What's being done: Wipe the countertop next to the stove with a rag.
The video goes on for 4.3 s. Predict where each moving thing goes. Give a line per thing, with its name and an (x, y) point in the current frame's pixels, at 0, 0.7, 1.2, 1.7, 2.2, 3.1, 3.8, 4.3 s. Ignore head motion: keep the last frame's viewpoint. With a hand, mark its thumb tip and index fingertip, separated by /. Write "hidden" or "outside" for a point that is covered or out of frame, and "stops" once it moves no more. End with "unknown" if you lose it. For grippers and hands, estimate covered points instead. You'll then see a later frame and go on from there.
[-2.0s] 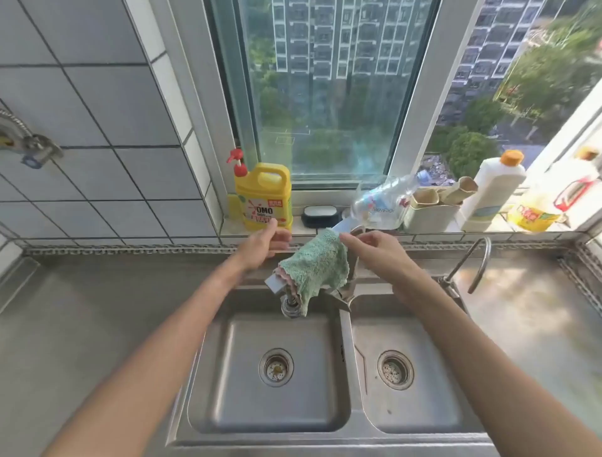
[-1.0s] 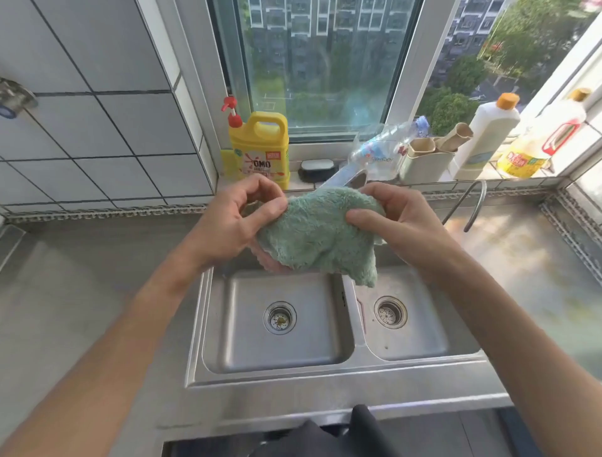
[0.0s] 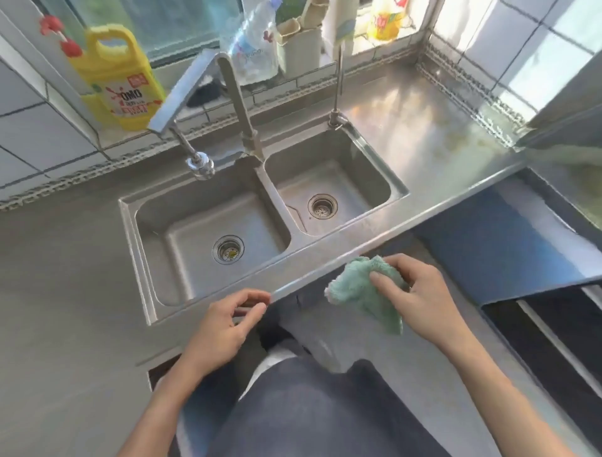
green and pink rag: (365, 289) outside outside outside outside outside outside outside
left hand: (263, 307)/(272, 303) (441, 385)/(454, 393) (498, 288)/(507, 294) (549, 211)/(557, 217) outside (577, 206)/(584, 204) (557, 171)/(544, 157) (556, 172)/(544, 159)
right hand: (372, 277)/(370, 274) outside outside outside outside outside outside outside

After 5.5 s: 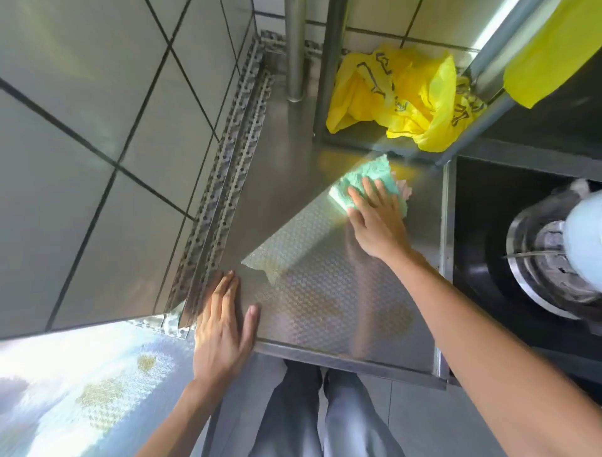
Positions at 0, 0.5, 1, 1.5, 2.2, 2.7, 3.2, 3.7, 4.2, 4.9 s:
green and pink rag: (370, 188) (336, 224) (286, 277) (272, 305) (364, 311) (367, 321) (360, 288) (350, 196) (361, 171) (275, 143)
left hand: (255, 304)/(235, 278) (256, 307)/(225, 274) (258, 312)/(221, 275) (236, 301)/(222, 275) (252, 307)/(242, 285) (284, 299)/(278, 274) (286, 299)/(278, 273) (283, 289)/(260, 267) stops
right hand: (353, 207)/(352, 186) (336, 256)/(325, 236) (292, 310)/(273, 290) (273, 341)/(257, 325) (364, 343)/(348, 314) (366, 358)/(350, 328) (361, 322)/(344, 296) (342, 224)/(331, 202) (351, 193)/(342, 174) (266, 166)/(255, 146)

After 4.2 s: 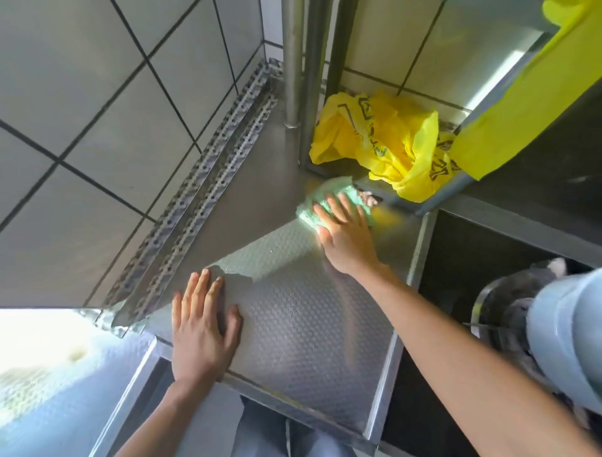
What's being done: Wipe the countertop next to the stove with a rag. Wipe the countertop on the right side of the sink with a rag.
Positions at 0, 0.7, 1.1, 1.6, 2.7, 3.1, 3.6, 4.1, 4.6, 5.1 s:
green and pink rag: (336, 205) (259, 163) (302, 263) (237, 270) (341, 307) (255, 347) (281, 278) (280, 385) (181, 419) outside
left hand: (233, 305)/(216, 278) (232, 304)/(217, 278) (223, 304)/(209, 280) (194, 326)/(193, 297) (237, 346)/(226, 313) (194, 365)/(181, 330) (194, 364)/(181, 328) (183, 412)/(180, 377) outside outside
right hand: (322, 225)/(318, 204) (245, 183)/(239, 162) (302, 296)/(290, 276) (232, 305)/(219, 281) (326, 336)/(322, 304) (253, 387)/(239, 358) (258, 306)/(265, 276) (304, 415)/(270, 398) (210, 422)/(171, 409) outside

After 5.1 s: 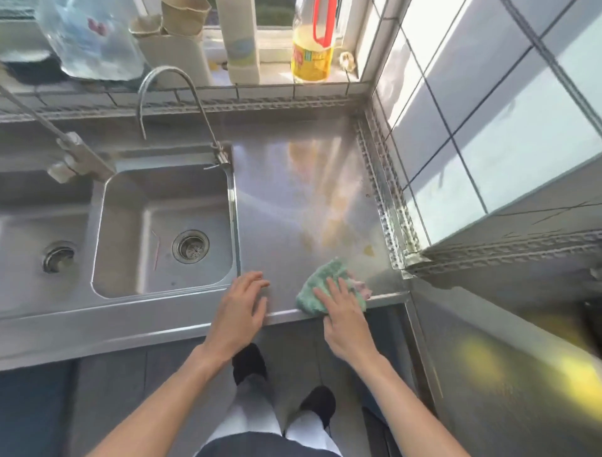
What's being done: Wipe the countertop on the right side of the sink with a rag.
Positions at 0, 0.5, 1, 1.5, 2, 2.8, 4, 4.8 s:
green and pink rag: (330, 288) (364, 240) (363, 212) (350, 229) (315, 237) (339, 182) (321, 178) (331, 139)
left hand: (262, 299)/(266, 285) (272, 233)/(265, 211) (274, 233)/(265, 210) (271, 231)/(265, 210) (271, 231)/(264, 211) (260, 195)/(247, 179) stops
right hand: (332, 313)/(317, 284) (342, 248)/(354, 227) (349, 223)/(352, 207) (341, 249)/(335, 231) (304, 263)/(298, 243) (328, 199)/(326, 182) (315, 197)/(308, 184) (311, 143)/(316, 131)

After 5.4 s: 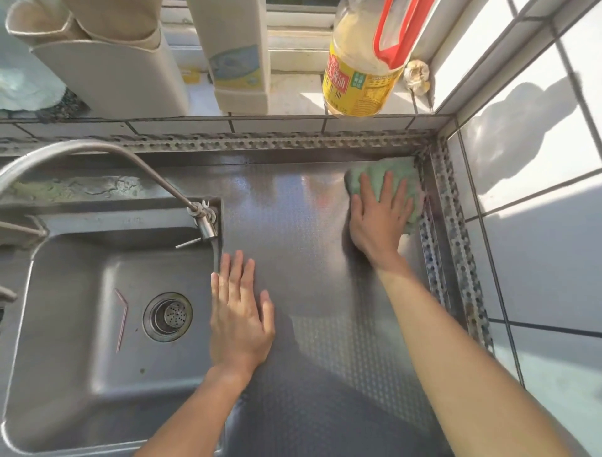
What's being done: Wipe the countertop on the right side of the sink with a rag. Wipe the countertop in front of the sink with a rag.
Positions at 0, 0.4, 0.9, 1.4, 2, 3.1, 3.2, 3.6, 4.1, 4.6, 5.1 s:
green and pink rag: (384, 191) (294, 226) (325, 311) (370, 339) (363, 369) outside outside outside outside outside outside
left hand: (260, 291)/(244, 261) (258, 291)/(242, 259) (261, 292)/(245, 262) outside/(291, 421) outside/(280, 432) outside outside outside outside outside outside
right hand: (356, 197)/(363, 175) (282, 253)/(269, 230) (311, 341)/(302, 309) (344, 361)/(343, 326) (339, 397)/(335, 359) outside outside/(251, 441) outside outside outside outside/(83, 456)

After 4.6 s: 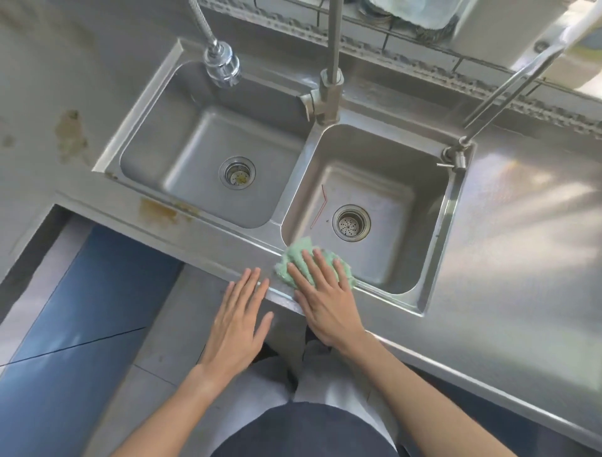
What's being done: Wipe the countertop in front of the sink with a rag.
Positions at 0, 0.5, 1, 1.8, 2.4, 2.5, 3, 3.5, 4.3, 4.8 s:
green and pink rag: (311, 266) (339, 279) (294, 278) (283, 255) (266, 240) (266, 231) (204, 234) (141, 203) (169, 214) (138, 195)
left hand: (269, 311)/(262, 277) (232, 305)/(231, 271) (202, 302)/(205, 264) (179, 295)/(185, 258) (181, 295)/(185, 257) (179, 292)/(186, 257) (115, 253)/(108, 216) (108, 258)/(100, 213) (105, 255)/(103, 214) (114, 249)/(109, 215)
right hand: (299, 290)/(294, 264) (322, 291)/(326, 269) (281, 307)/(283, 279) (265, 267)/(272, 244) (257, 274)/(253, 248) (250, 252)/(257, 230) (189, 267)/(189, 241) (115, 226)/(121, 202) (153, 241)/(152, 222) (115, 221)/(118, 202)

